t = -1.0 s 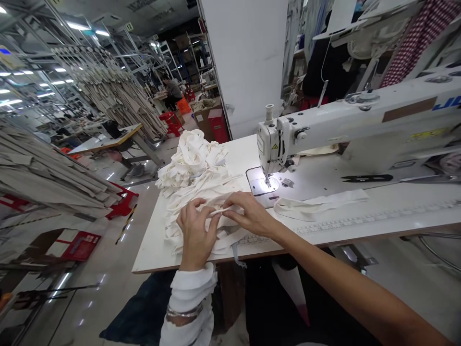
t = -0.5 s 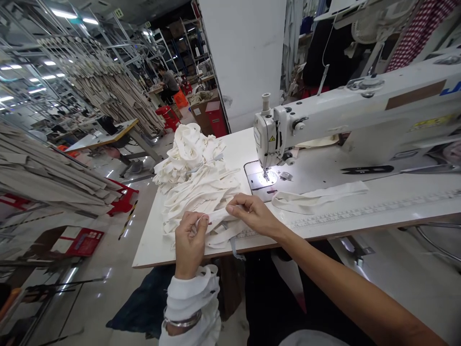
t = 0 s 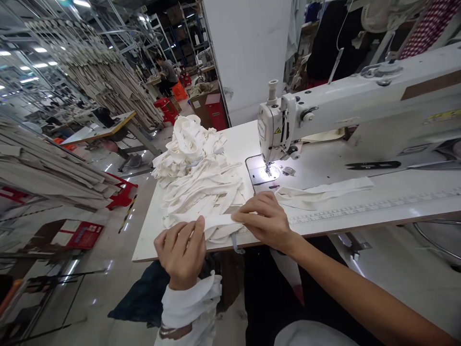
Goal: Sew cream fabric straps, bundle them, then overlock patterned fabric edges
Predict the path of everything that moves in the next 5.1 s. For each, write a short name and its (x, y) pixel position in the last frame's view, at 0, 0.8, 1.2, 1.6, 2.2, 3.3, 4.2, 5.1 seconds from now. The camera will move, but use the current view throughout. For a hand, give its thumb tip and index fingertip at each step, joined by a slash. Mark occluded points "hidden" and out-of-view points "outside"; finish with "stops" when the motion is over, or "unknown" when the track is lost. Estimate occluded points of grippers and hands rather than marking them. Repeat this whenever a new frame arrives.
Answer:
cream fabric strap loop: (219, 222) (229, 222) (267, 187) (279, 191) (288, 193) (291, 193) hidden hidden
left hand: (200, 226)/(207, 221) (210, 229)/(215, 229) unknown
right hand: (239, 214)/(233, 218) (250, 211)/(245, 213) (275, 189)/(269, 195) (283, 177)/(282, 180) (280, 171)/(285, 177) (284, 171)/(303, 170) (263, 201)/(266, 205) (211, 209)/(209, 209)

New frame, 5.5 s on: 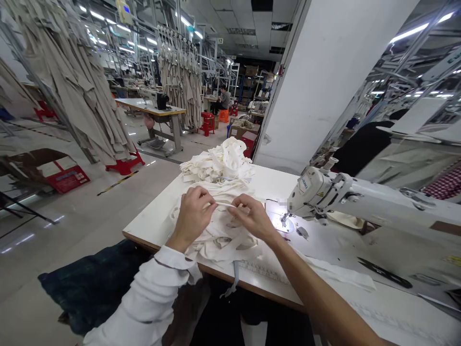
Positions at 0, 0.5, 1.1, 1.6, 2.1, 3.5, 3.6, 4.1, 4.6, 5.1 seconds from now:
cream fabric strap loop: (223, 205) (209, 206) (223, 204) (243, 217) (235, 230) (236, 311) (237, 324) hidden hidden hidden
left hand: (212, 201)/(213, 204) (169, 196)/(161, 201) (175, 199)/(165, 211) (240, 226)/(239, 231) (240, 241)/(232, 232) unknown
right hand: (229, 206)/(232, 210) (250, 206)/(249, 213) (263, 197)/(264, 210) (261, 199)/(261, 201) (241, 234)/(233, 221) (248, 208)/(245, 212) (241, 209)/(238, 210) (240, 210)/(238, 214) (257, 198)/(254, 201) (235, 194)/(235, 192)

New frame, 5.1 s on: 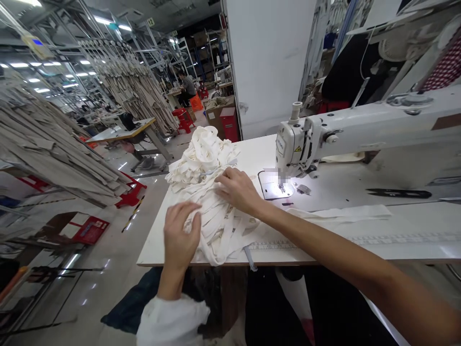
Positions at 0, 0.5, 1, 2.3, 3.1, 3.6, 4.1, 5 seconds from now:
cream fabric strap loop: (215, 231) (218, 220) (218, 225) (218, 227) (210, 231) (210, 231) (216, 237) (195, 295)
left hand: (199, 216)/(205, 209) (217, 209)/(216, 216) (213, 214)/(212, 221) (210, 222)/(213, 220) (201, 237)/(209, 230) (203, 234)/(207, 234) (217, 228)/(219, 239) (179, 275)/(179, 249)
right hand: (220, 190)/(218, 187) (220, 205)/(220, 209) (225, 212)/(228, 215) (225, 213)/(223, 216) (214, 218)/(208, 218) (218, 219)/(211, 217) (220, 217)/(212, 216) (216, 222)/(211, 216)

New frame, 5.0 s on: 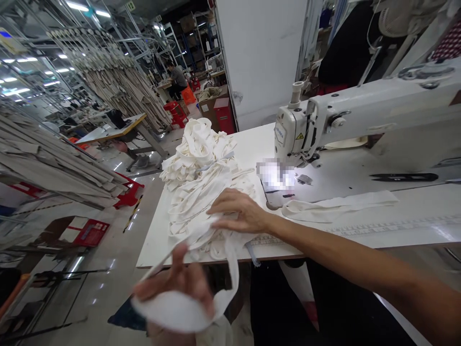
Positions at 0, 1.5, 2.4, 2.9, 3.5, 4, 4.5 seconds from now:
cream fabric strap loop: hidden (211, 199) (212, 210) (211, 212) (178, 234) (147, 318) hidden
left hand: (175, 285)/(173, 256) (208, 200)/(209, 205) (199, 216)/(204, 214) (192, 225)/(198, 224) (150, 239)/(143, 241) (59, 318)/(89, 250) (187, 218)/(188, 227)
right hand: (214, 221)/(209, 214) (216, 196)/(216, 199) (226, 201)/(221, 206) (229, 197)/(224, 202) (231, 180)/(233, 189) (216, 192)/(212, 188) (229, 205)/(238, 208)

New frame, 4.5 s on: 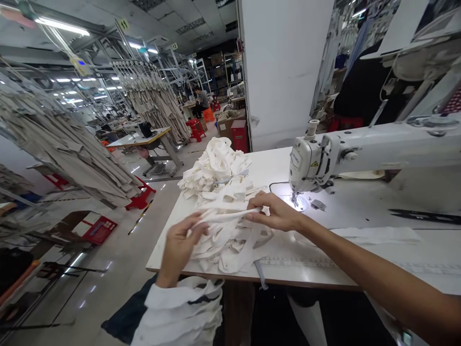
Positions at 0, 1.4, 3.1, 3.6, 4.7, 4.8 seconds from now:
cream fabric strap loop: hidden hidden hidden (234, 236) (249, 256) (243, 246)
left hand: (206, 222)/(206, 232) (228, 229)/(220, 207) unknown
right hand: (246, 216)/(253, 221) (247, 212)/(237, 197) (249, 207)/(246, 208) (246, 276)/(244, 281) (272, 222)/(266, 220) (276, 224)/(271, 221)

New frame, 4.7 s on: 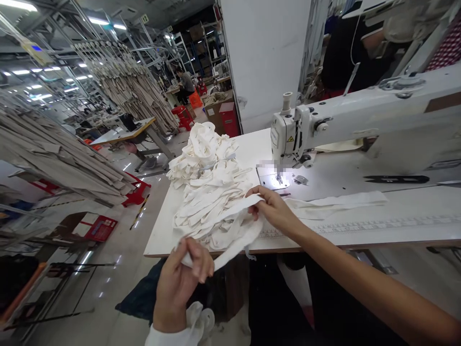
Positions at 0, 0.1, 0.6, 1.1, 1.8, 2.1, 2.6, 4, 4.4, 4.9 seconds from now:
cream fabric strap loop: (230, 234) (226, 226) (219, 238) (236, 235) (228, 270) (222, 273) (227, 267) (249, 277) (220, 340) (205, 312)
left hand: (189, 239)/(197, 254) (172, 239)/(175, 244) (169, 240)/(173, 220) (197, 252)/(199, 270) (211, 251)/(212, 268) (192, 259)/(194, 261) (202, 264)/(200, 283) (245, 277)/(250, 296) (248, 287)/(257, 274) (220, 241)/(223, 235)
right hand: (253, 201)/(248, 200) (258, 203)/(253, 201) (254, 216)/(254, 219) (265, 204)/(274, 216) (239, 271)/(251, 266) (245, 275)/(253, 279) (249, 262)/(255, 269) (248, 261)/(249, 267) (232, 242)/(227, 237) (230, 241)/(221, 233)

